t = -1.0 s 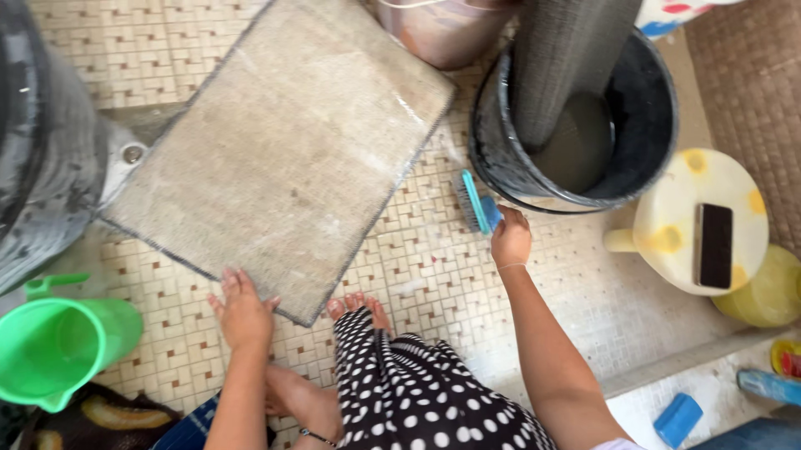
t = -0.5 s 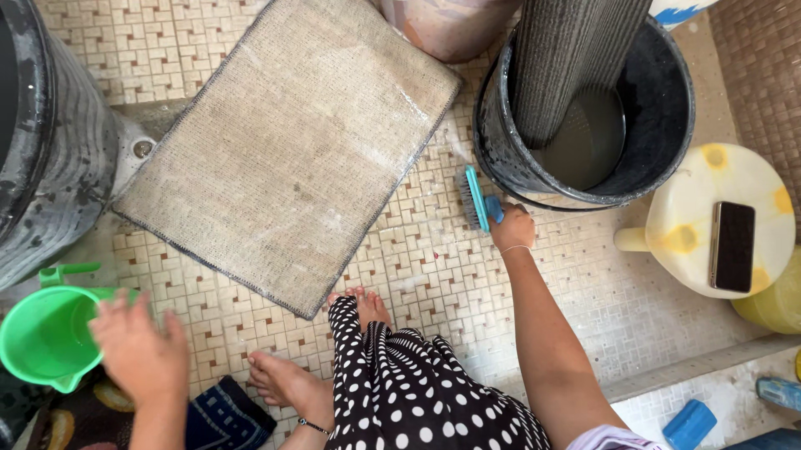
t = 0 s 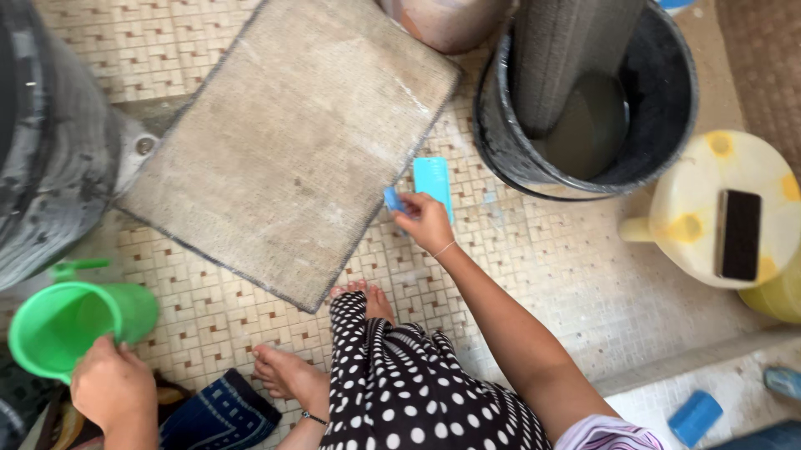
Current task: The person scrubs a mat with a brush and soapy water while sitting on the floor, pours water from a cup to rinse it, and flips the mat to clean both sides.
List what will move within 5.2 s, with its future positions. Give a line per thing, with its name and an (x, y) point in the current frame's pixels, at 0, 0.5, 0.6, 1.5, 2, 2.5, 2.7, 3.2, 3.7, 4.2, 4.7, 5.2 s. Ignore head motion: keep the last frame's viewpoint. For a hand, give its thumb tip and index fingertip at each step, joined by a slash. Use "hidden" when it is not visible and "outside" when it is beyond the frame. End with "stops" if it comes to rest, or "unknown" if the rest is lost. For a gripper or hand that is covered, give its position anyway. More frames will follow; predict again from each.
green plastic mug: (80, 328) (253, 294) (278, 280) (103, 329) (127, 346) stops
blue soap bar: (394, 200) (346, 217) (347, 214) (334, 170) (273, 257) (250, 207) (245, 176) (314, 150) (304, 167) (302, 120) (187, 191) (300, 170)
left hand: (134, 350)/(116, 349) (244, 307)/(265, 282) (281, 286)/(302, 269) (112, 341)/(102, 329) (254, 307)/(237, 277) (284, 292)/(234, 259) (288, 293)/(237, 260) (289, 294)/(238, 262) (293, 298)/(240, 268) (291, 303)/(241, 272) (266, 306)/(241, 273) (291, 302)/(241, 270)
right hand: (397, 216)/(402, 198) (352, 209)/(341, 197) (353, 204)/(344, 197) (348, 195)/(322, 183) (301, 267)/(274, 261) (271, 234)/(258, 212) (276, 201)/(254, 187) (266, 222)/(244, 203) (315, 177)/(319, 166) (298, 146)/(296, 124) (215, 207)/(206, 192) (316, 200)/(303, 178)

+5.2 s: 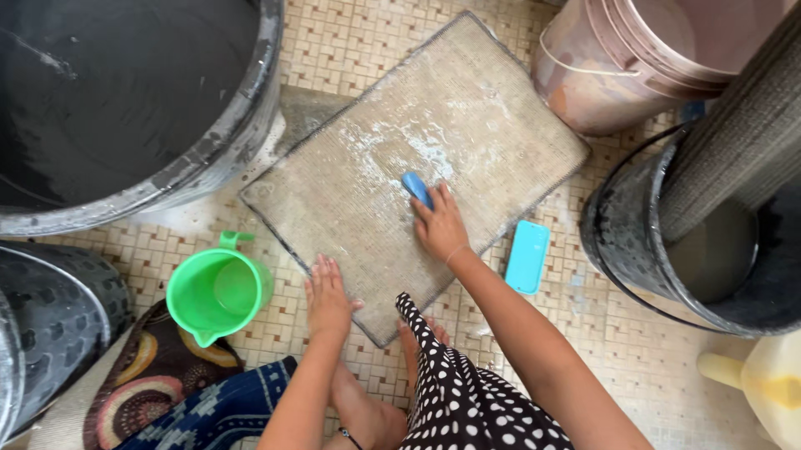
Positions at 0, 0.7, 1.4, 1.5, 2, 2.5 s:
blue soap bar: (417, 189) (404, 243) (467, 232) (487, 233) (474, 219) (557, 236)
left hand: (362, 304)/(329, 259) (351, 298)/(336, 263) (363, 322)/(346, 278) stops
right hand: (419, 219)/(415, 196) (428, 260)/(403, 246) (476, 246)/(476, 235) (486, 246)/(486, 237) (482, 235)/(483, 213) (518, 264)/(548, 237)

